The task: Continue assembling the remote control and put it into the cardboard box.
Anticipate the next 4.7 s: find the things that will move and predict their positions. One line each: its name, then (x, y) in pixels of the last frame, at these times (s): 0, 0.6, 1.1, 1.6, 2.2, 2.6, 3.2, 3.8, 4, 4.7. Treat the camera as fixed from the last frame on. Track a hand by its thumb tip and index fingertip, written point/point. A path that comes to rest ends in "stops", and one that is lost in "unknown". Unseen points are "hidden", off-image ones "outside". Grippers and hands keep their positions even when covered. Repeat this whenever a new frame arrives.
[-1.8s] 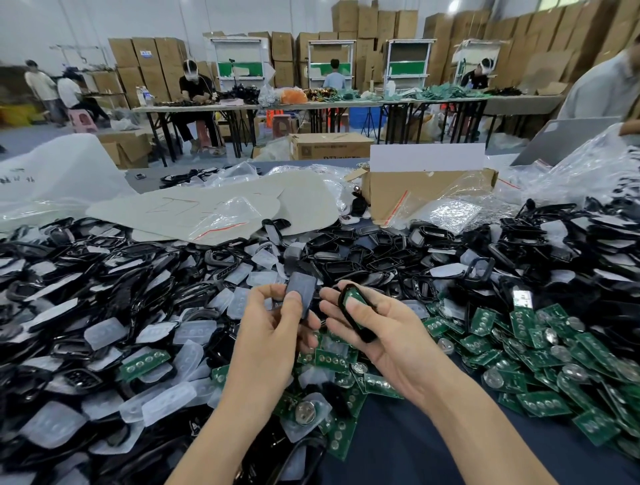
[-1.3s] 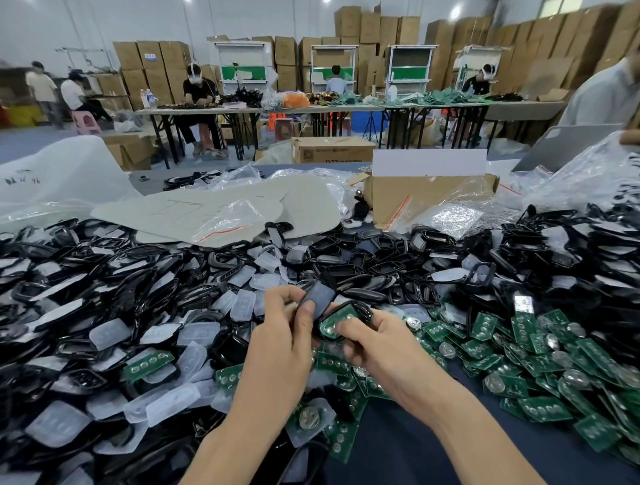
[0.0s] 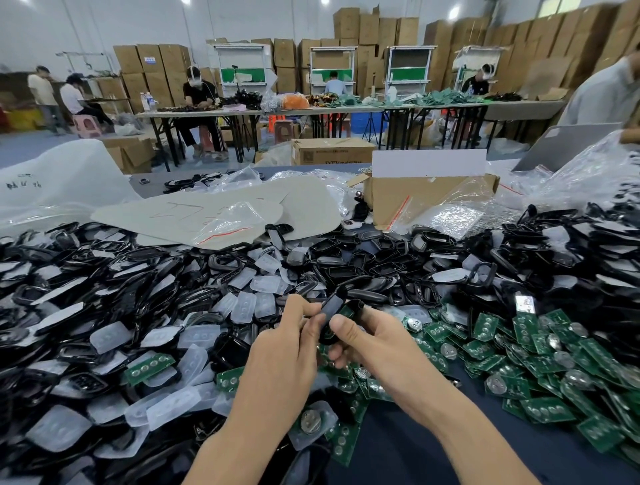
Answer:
black remote shell with circuit board: (348, 315) (337, 309) (331, 311) (329, 316) (340, 306) (337, 306) (335, 310) (327, 304) (325, 304) (319, 308)
left hand: (325, 322)/(324, 321) (345, 326)/(349, 303) (324, 323)/(332, 307) (319, 315)/(333, 301) (316, 309)/(340, 327) (310, 303)/(322, 305) (307, 312)/(318, 313) (305, 304)/(318, 295) (303, 305)/(314, 298) (321, 313)/(327, 298)
right hand: (329, 317)/(317, 319) (347, 286)/(322, 298) (333, 299)/(314, 295) (337, 300)/(316, 304) (329, 320)/(321, 293) (335, 301)/(331, 282) (334, 313)/(328, 303) (339, 307)/(326, 281) (341, 306)/(328, 278) (338, 303)/(313, 289)

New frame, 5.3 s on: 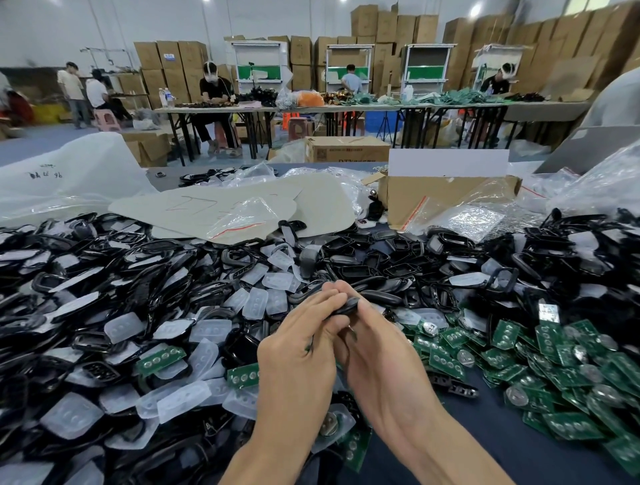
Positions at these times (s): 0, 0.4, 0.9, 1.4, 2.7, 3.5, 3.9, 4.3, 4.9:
black remote shell with circuit board: (345, 306) (345, 308) (352, 308) (352, 310) (332, 309) (342, 302) (346, 306) (347, 307) (350, 300)
left hand: (334, 320)/(349, 292) (320, 327)/(338, 291) (338, 323)/(356, 292) (332, 323)/(356, 292) (320, 288)/(335, 293) (325, 306)/(334, 281) (323, 312)/(339, 289) (319, 317)/(340, 292) (331, 304)/(337, 290)
right hand: (359, 302)/(329, 285) (358, 305)/(327, 288) (360, 308)/(331, 294) (361, 308)/(332, 294) (340, 312)/(334, 283) (356, 302)/(343, 286) (360, 299)/(318, 297) (362, 301)/(324, 303) (379, 291)/(333, 282)

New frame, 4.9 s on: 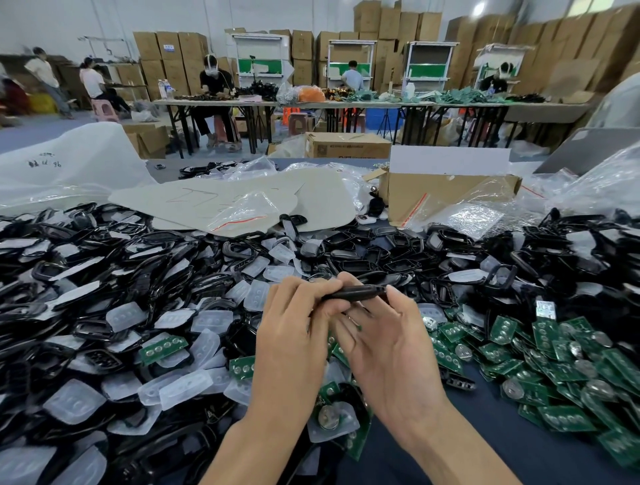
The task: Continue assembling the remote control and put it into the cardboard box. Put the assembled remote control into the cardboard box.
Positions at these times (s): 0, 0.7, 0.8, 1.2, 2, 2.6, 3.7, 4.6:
black remote shell with circuit board: (352, 293) (340, 292) (342, 290) (413, 285) hidden hidden hidden hidden
green circuit board: hidden hidden hidden hidden hidden hidden (377, 303) (280, 278)
left hand: (333, 297)/(339, 283) (321, 295)/(332, 291) (323, 294)/(333, 290) (389, 304)/(401, 308) unknown
right hand: (381, 284)/(335, 275) (354, 294)/(343, 270) (358, 294)/(344, 270) (420, 308)/(413, 298) unknown

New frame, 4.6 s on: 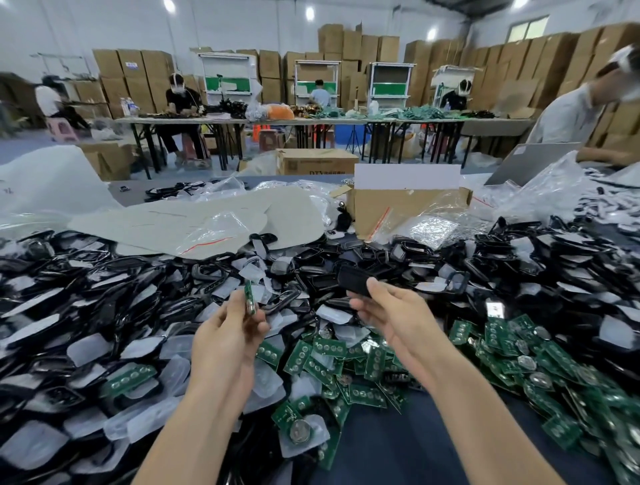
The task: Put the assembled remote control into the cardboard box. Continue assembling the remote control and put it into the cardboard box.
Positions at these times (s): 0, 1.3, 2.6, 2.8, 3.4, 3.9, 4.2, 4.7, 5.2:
green circuit board: (249, 298) (308, 312) (317, 316) (326, 310) (266, 241) (183, 225) (142, 234) (77, 267) (20, 238)
black remote back shell: (356, 280) (317, 302) (315, 313) (326, 310) (265, 249) (179, 234) (139, 244) (77, 265) (19, 237)
left hand: (241, 291)/(255, 296) (300, 314)/(298, 302) (303, 314)/(309, 295) (292, 299)/(295, 282) (155, 288)/(162, 281) (47, 317)/(60, 312) (19, 328)/(37, 324) outside outside
right hand: (366, 284)/(352, 286) (326, 313)/(319, 295) (308, 323)/(308, 306) (318, 319)/(320, 305) (255, 249)/(253, 250) (162, 231)/(165, 228) (122, 241)/(142, 224) (61, 257)/(81, 242) (15, 232)/(6, 220)

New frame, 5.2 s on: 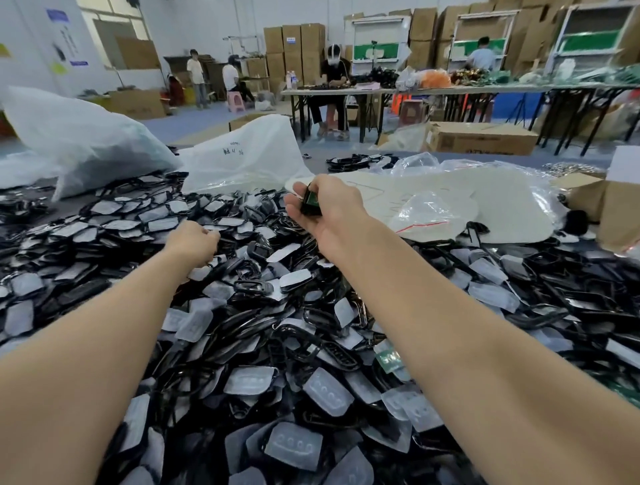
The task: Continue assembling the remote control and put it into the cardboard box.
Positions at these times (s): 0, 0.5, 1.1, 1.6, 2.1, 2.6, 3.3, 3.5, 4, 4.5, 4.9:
green circuit board: (312, 200) (343, 207) (420, 239) hidden hidden hidden outside outside outside outside outside
black remote back shell: (312, 199) (342, 207) (421, 241) outside outside outside outside outside outside outside outside
remote cover with gray button pad: hidden hidden (306, 192) (626, 329) outside (628, 341) (560, 313) (583, 315) (623, 346) (618, 345) (635, 349)
left hand: (213, 234)/(213, 249) (239, 219)/(217, 219) (309, 192)/(302, 191) (634, 315)/outside (638, 353)/outside outside/(626, 356) (557, 312)/(584, 300) (598, 327)/(580, 306) outside/(595, 305) (639, 370)/(604, 313) outside/(621, 312)
right hand: (311, 195)/(305, 183) (342, 199)/(338, 189) (413, 223)/(405, 207) outside/(620, 302) outside outside (617, 372)/(615, 337) (639, 384)/(632, 352) outside/(631, 373) outside/(610, 366) outside/(612, 365)

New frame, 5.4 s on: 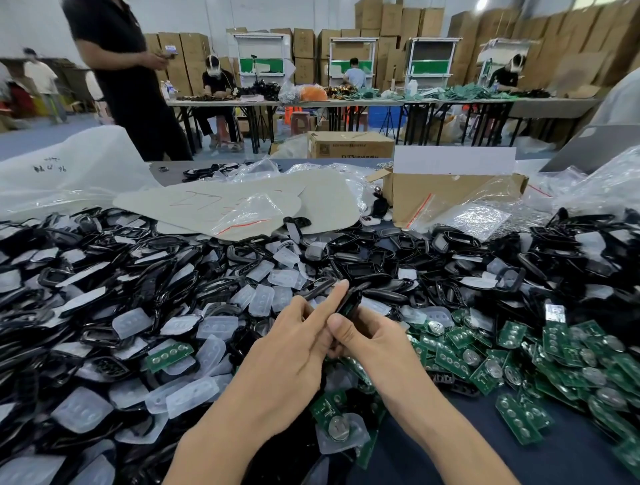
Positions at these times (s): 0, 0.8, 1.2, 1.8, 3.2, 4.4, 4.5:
left hand: (333, 327)/(348, 277) (343, 315)/(341, 301) (344, 315)/(344, 301) (331, 295)/(336, 299) (325, 305)/(331, 307) (342, 313)/(341, 288) (337, 312)/(337, 291)
right hand: (327, 313)/(318, 316) (355, 289)/(320, 304) (353, 290)/(322, 305) (358, 286)/(338, 284) (353, 299)/(336, 290) (360, 297)/(328, 280) (351, 300)/(321, 282)

